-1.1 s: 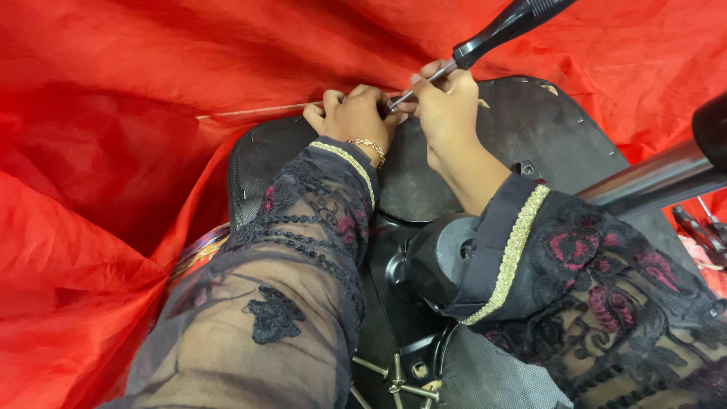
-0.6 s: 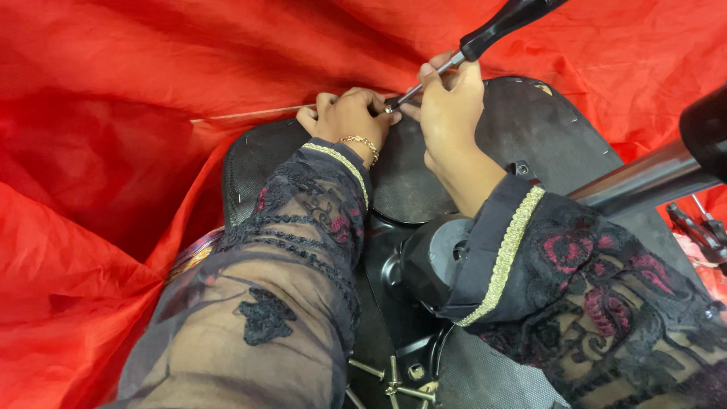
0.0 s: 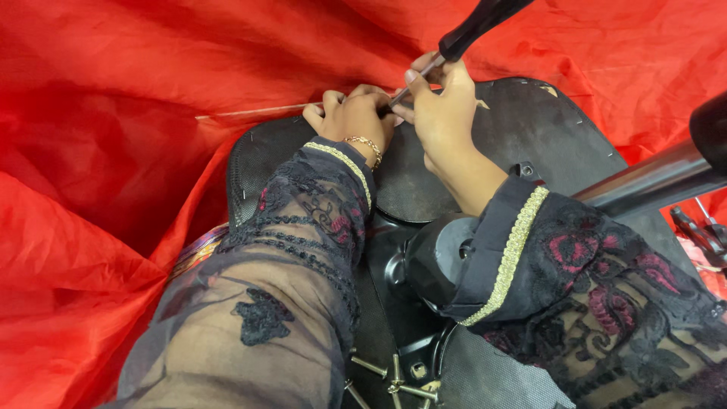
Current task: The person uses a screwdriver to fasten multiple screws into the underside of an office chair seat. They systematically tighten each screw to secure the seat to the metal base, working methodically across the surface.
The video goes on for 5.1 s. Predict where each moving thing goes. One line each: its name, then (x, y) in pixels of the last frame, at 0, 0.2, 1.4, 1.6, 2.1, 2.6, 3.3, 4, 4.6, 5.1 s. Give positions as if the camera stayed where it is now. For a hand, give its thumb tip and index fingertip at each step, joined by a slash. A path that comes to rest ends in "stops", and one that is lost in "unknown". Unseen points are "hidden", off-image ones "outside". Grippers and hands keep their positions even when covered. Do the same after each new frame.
black-handled screwdriver: (459, 40) (466, 39) (462, 47) (465, 49) (466, 49) (464, 44) (476, 29) (551, 27) (695, 290) outside
silver screw: (394, 112) (396, 112) (395, 109) (392, 110) (392, 110) (387, 106) (392, 99) (369, 193) (347, 384) outside
left hand: (395, 122)/(391, 111) (401, 122)/(389, 110) (401, 121)/(387, 112) (400, 122)/(394, 104) (402, 122)/(390, 110) (403, 121)/(385, 113) (400, 109)/(388, 101) (380, 194)/(378, 190) (349, 386)/(361, 370) outside
right hand: (410, 73)/(418, 64) (415, 72)/(423, 63) (410, 80)/(424, 71) (414, 83)/(424, 75) (414, 80)/(424, 74) (416, 81)/(426, 64) (421, 66)/(433, 53) (506, 53)/(503, 66) (641, 349)/(599, 320) outside

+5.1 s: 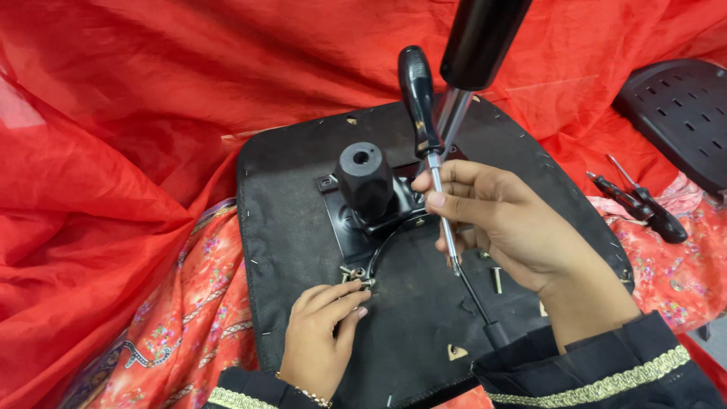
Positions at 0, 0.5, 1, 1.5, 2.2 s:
black-handled screwdriver: (428, 144) (503, 197) (597, 207) (570, 223) (519, 224)
left hand: (361, 310)/(364, 293) (375, 330)/(359, 281) (354, 305)/(339, 275) (351, 304)/(345, 275) (338, 288)/(330, 278)
right hand: (434, 197)/(420, 192) (554, 241)/(532, 233) (636, 240)/(622, 245) (605, 254)/(599, 255) (557, 249)/(550, 236)

